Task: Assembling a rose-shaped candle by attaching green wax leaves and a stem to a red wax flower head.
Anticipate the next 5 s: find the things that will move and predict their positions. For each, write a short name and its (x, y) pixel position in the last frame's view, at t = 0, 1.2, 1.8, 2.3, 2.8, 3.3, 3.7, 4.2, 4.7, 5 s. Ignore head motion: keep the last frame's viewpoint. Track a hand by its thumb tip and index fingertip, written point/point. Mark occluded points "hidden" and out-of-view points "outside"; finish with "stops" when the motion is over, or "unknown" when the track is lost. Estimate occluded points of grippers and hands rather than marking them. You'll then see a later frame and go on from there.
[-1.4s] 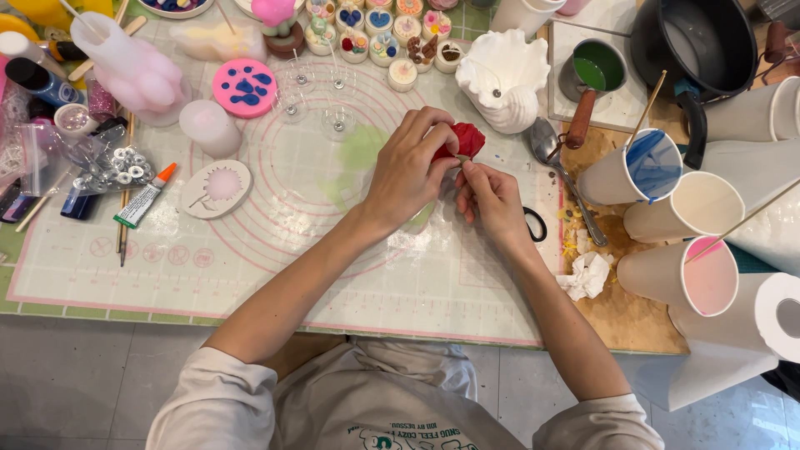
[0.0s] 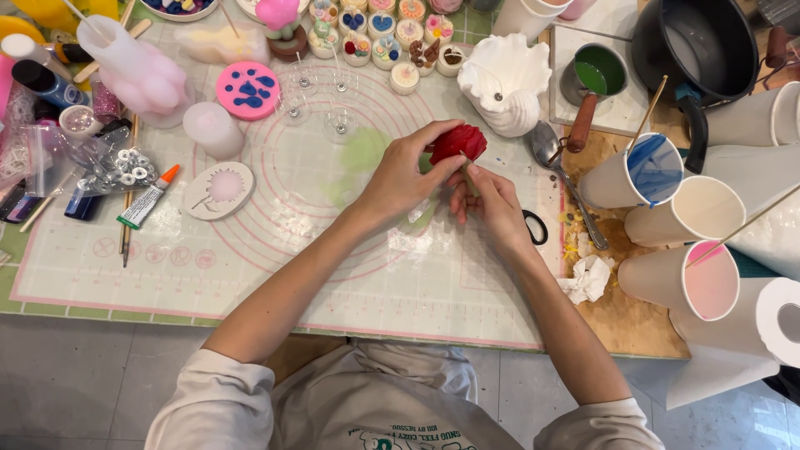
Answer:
right hand: (474, 166)/(452, 188) (477, 168)/(462, 188) (476, 168)/(455, 189) (475, 170)/(461, 195) (478, 169)/(460, 194) (476, 174)/(462, 196) (464, 179)/(460, 202) (477, 171)/(457, 195) (472, 172)/(453, 193) (472, 176)/(447, 186)

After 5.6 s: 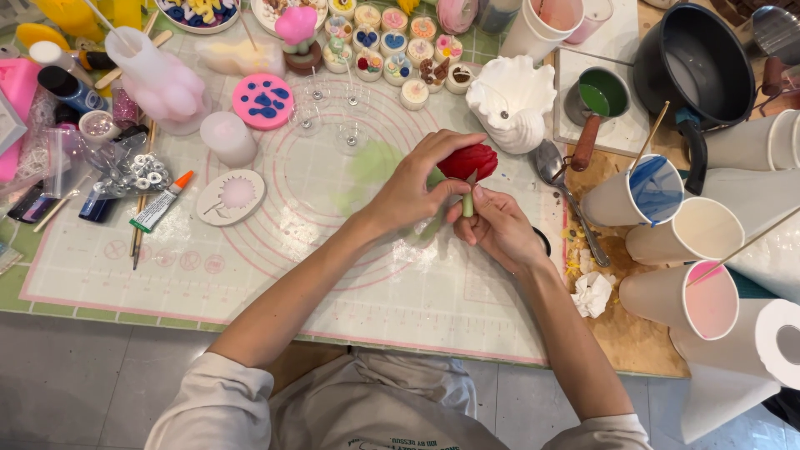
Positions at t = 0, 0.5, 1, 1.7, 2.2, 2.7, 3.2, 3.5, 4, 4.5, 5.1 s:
red wax rose with green stem: (469, 167) (509, 158) (509, 158) (499, 156) (507, 162) (510, 160) (506, 159) (522, 161) (513, 161) (507, 157) (508, 157)
metal craft knife: hidden hidden hidden hidden hidden hidden hidden (354, 253) (390, 212) (382, 209) (381, 208)
left hand: (462, 191)/(481, 136) (459, 163)/(452, 116) (477, 192)/(484, 200) (478, 196)/(476, 197) (477, 192)/(480, 199) (477, 192)/(480, 199) (473, 191)/(477, 209) (459, 179)/(462, 181) (391, 244)/(370, 233) (370, 221)/(361, 218) (368, 219)/(361, 215)
right hand: (482, 185)/(457, 206) (503, 176)/(486, 179) (503, 177)/(483, 179) (489, 179)/(461, 175) (492, 181)/(468, 178) (495, 181)/(471, 177) (499, 182)/(473, 167) (508, 179)/(494, 181) (495, 173)/(484, 179) stops

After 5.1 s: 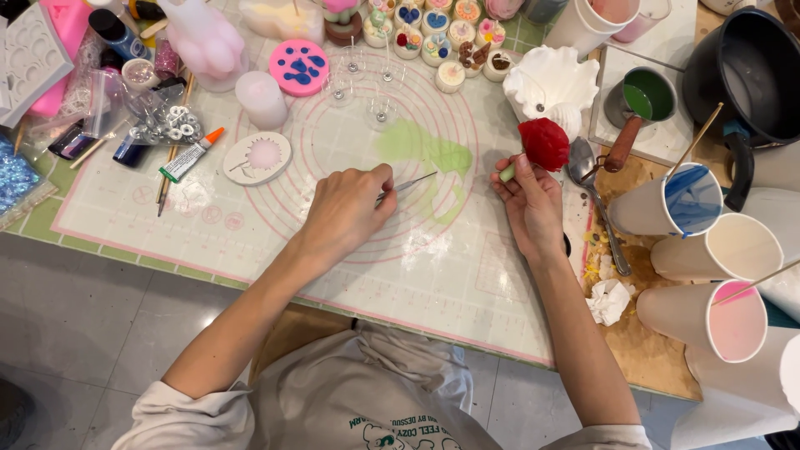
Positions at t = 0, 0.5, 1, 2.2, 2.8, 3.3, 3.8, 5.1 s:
red wax rose with green stem: (540, 148) (539, 147) (540, 146) (537, 145) (535, 146) (535, 147) (536, 151) (560, 165)
metal craft knife: (405, 185) (415, 179) (414, 175) (413, 173) (404, 156) (428, 145) hidden hidden
left hand: (391, 195)/(384, 190) (394, 202)/(392, 199) (400, 187)/(390, 191) (409, 185)/(403, 185) (389, 168)/(385, 152) (420, 136)/(417, 126) (421, 136)/(425, 126) (456, 164)/(461, 150)
right hand: (526, 159)/(511, 163) (526, 159)/(512, 162) (525, 159)/(512, 163) (524, 157)/(511, 163) (523, 159)/(508, 165) (523, 160)/(509, 166) (521, 164)/(508, 166) (498, 178)/(504, 170)

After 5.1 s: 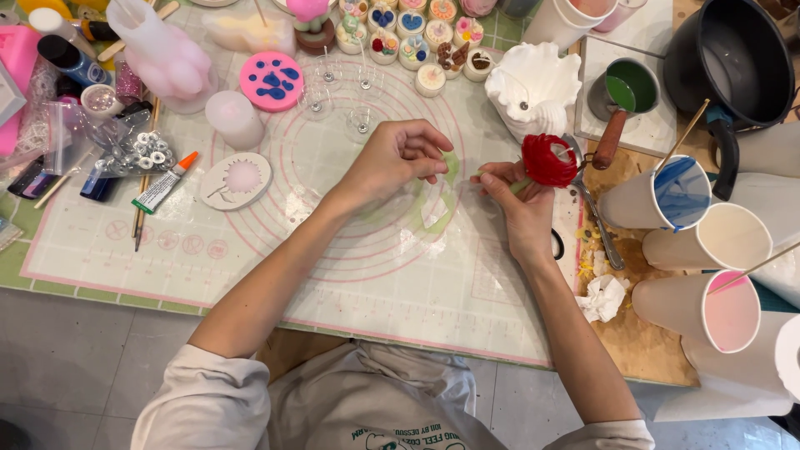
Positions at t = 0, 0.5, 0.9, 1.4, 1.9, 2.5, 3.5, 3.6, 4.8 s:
red wax rose with green stem: (548, 162) (536, 162) (523, 169) (528, 167) (542, 171) (550, 173) (543, 175) (544, 176) (536, 171)
small green wax leaf: (446, 164) (453, 179) (460, 182) (461, 179) (475, 182) stops
left hand: (441, 168)/(446, 153) (447, 179)/(457, 162) (453, 195)/(461, 175) (456, 178)/(462, 174) (468, 179)/(464, 168) (465, 172)/(467, 181) (465, 182)/(465, 189) stops
right hand: (485, 179)/(491, 171) (484, 179)/(488, 175) (470, 190)/(479, 173) (475, 188)/(481, 170) (480, 187)/(496, 186) (486, 185)/(495, 179) (479, 189)/(483, 175) stops

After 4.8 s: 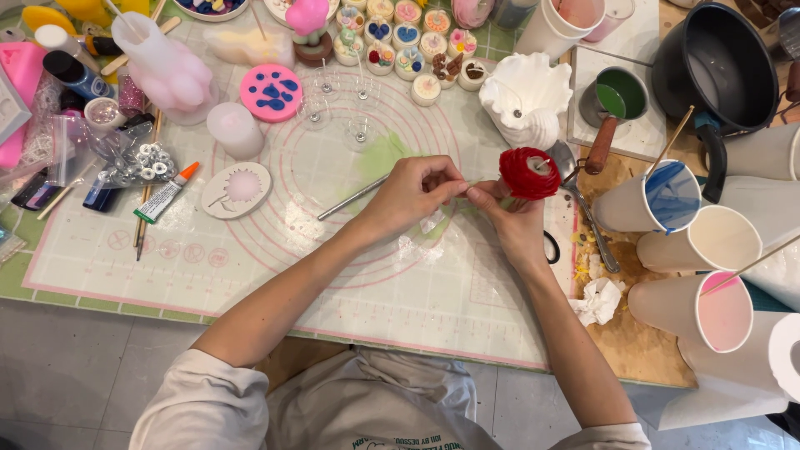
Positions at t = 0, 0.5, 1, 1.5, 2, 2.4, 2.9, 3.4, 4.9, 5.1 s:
red wax rose with green stem: (529, 175) (505, 176) (499, 160) (497, 158) (518, 152) (527, 148) (485, 160) (484, 161) (479, 164) (477, 164)
small green wax leaf: (469, 186) (465, 200) (457, 165) (466, 174) (452, 149) (457, 156) (471, 172) (474, 175) hidden hidden
left hand: (465, 187)/(459, 193) (459, 198)/(460, 198) (446, 161)/(449, 160) (461, 176)/(459, 173) (446, 152)/(444, 149) (452, 160)/(450, 157) (464, 175)/(462, 168) (466, 178)/(465, 171) (475, 188)/(467, 150) (474, 185)/(467, 150)
right hand: (472, 193)/(483, 181) (464, 207)/(468, 197) (486, 181)/(478, 174) (497, 176)/(468, 177) (536, 169)/(540, 193) (544, 166)/(544, 195) (493, 185)/(465, 189) (495, 188)/(467, 195) (491, 182)/(466, 204) (490, 182)/(471, 206)

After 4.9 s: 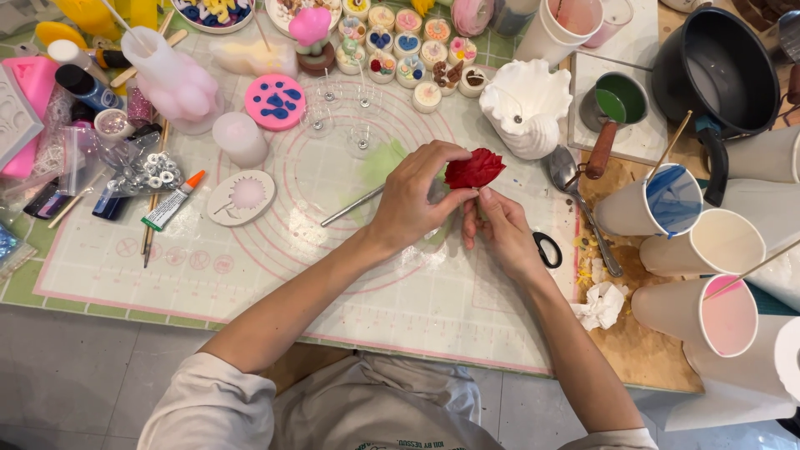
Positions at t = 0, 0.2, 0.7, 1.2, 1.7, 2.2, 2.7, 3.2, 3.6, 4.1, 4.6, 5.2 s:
red wax rose with green stem: (475, 171) (474, 171) (475, 172) (477, 170) (478, 172) (472, 173) (474, 168) (479, 170) (480, 175) (480, 172) (479, 179) (478, 152)
left hand: (471, 195)/(463, 158) (470, 192)/(463, 158) (471, 197)/(464, 162) (473, 198)/(470, 156) (475, 199)/(475, 152) (470, 191)/(476, 145) (468, 188)/(473, 144) (471, 198)/(476, 149) (470, 200)/(478, 153) (470, 202)/(478, 151) (474, 210)/(474, 159) (466, 173)/(466, 120)
right hand: (488, 188)/(464, 211) (488, 188)/(469, 213) (489, 190)/(466, 213) (498, 186)/(475, 210) (494, 192)/(471, 216) (483, 193)/(455, 207) (490, 187)/(462, 204) (494, 190)/(477, 212) (492, 198)/(473, 218) (486, 196)/(463, 199) (496, 202)/(464, 204) (485, 175)/(463, 181)

